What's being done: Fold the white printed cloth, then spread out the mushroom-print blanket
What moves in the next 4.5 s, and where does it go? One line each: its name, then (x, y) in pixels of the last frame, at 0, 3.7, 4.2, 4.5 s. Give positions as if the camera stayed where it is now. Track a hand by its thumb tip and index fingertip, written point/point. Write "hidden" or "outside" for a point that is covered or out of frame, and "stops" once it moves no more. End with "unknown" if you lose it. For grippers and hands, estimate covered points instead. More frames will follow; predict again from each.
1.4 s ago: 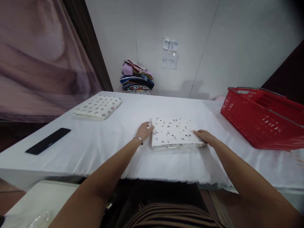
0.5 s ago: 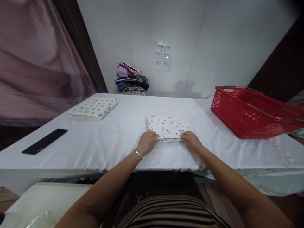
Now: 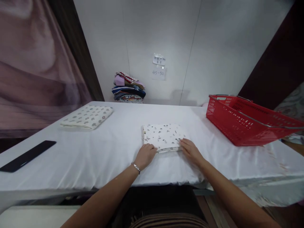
left hand: (156, 152)/(157, 151) (145, 128)/(148, 126) (143, 131)/(144, 129) (145, 145)/(144, 149)
right hand: (182, 149)/(178, 144) (183, 136)/(186, 140) (184, 136)/(186, 141) (184, 136)/(188, 134)

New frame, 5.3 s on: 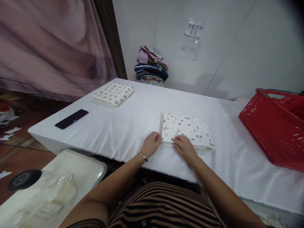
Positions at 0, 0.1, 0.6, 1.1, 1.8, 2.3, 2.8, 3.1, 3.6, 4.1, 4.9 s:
left hand: (162, 139)/(162, 139) (165, 141)/(166, 139) (172, 143)/(173, 142) (173, 143)/(175, 141) (175, 143)/(175, 140) (174, 142)/(174, 142) (174, 143)/(176, 139) (174, 142)/(176, 140) (174, 142)/(176, 139) (172, 142)/(177, 140) (170, 145)/(177, 142)
right hand: (174, 144)/(171, 140) (177, 144)/(173, 140) (196, 146)/(192, 141) (197, 145)/(191, 142) (197, 146)/(193, 142) (197, 146)/(193, 143) (199, 146)/(194, 141) (199, 145)/(193, 141) (203, 146)/(198, 140) (205, 147)/(199, 140) (180, 148)/(178, 138)

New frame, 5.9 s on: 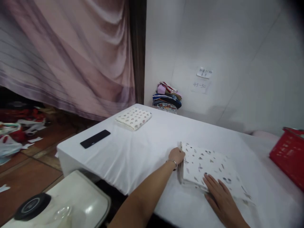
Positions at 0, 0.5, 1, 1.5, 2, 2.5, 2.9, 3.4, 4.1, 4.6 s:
left hand: (184, 153)/(181, 154) (181, 148)/(180, 148) (182, 147)/(180, 146) (183, 153)/(180, 153) (183, 163)/(180, 160) (182, 178)/(181, 178) (183, 179)/(181, 181) (184, 177)/(183, 181) (189, 180)/(184, 181) (186, 179)/(183, 180)

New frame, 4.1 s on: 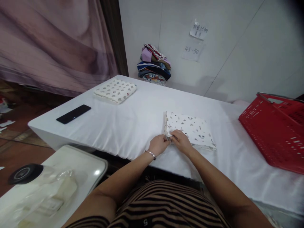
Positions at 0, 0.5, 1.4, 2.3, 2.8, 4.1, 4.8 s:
left hand: (170, 141)/(166, 142) (168, 141)/(165, 142) (166, 140)/(163, 142) (165, 136)/(165, 133) (167, 135)/(168, 136) stops
right hand: (171, 137)/(169, 136) (170, 138)/(168, 137) (169, 143)/(167, 139) (168, 142)/(166, 140) (187, 146)/(183, 142) (212, 142)/(214, 145) (211, 141)/(213, 143)

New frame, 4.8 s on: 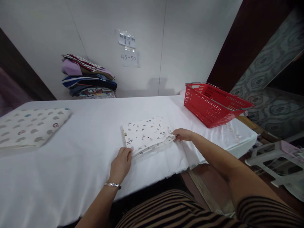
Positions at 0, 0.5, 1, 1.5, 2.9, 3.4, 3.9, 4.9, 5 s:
folded white printed cloth: (147, 134) (149, 135) (146, 133) (146, 133) (146, 133) (146, 133) (146, 133) (154, 133) (154, 132)
left hand: (130, 152)/(132, 152) (131, 152)/(133, 153) (131, 152)/(133, 154) (133, 142)/(135, 140) (138, 136)/(133, 130) (137, 136)/(132, 130) (137, 135)/(133, 129) (133, 139)/(125, 136) (134, 139)/(125, 136)
right hand: (172, 134)/(174, 135) (173, 137)/(176, 135) (163, 135)/(161, 127) (161, 140)/(160, 132) (146, 126)/(148, 120) (132, 133)/(132, 127) (165, 126)/(167, 121) (167, 128)/(167, 128) (167, 127)/(167, 127)

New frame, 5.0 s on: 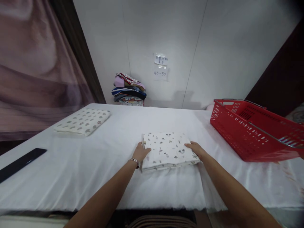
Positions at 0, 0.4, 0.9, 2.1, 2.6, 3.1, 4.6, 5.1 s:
folded white printed cloth: (168, 149) (167, 138) (167, 141) (164, 141) (163, 142) (166, 151) (172, 156) (173, 156)
left hand: (149, 148)/(142, 142) (151, 134)/(143, 127) (150, 144)/(145, 135) (150, 152)/(157, 149) (149, 153)/(156, 149) (147, 157)/(154, 152) (160, 151)/(161, 153) (162, 151)/(162, 155)
right hand: (185, 145)/(185, 145) (184, 138)/(185, 138) (186, 147)/(189, 142) (186, 146)/(185, 143) (183, 143)/(182, 146) (189, 159)/(193, 165) (180, 141)/(182, 140) (180, 141)/(182, 140)

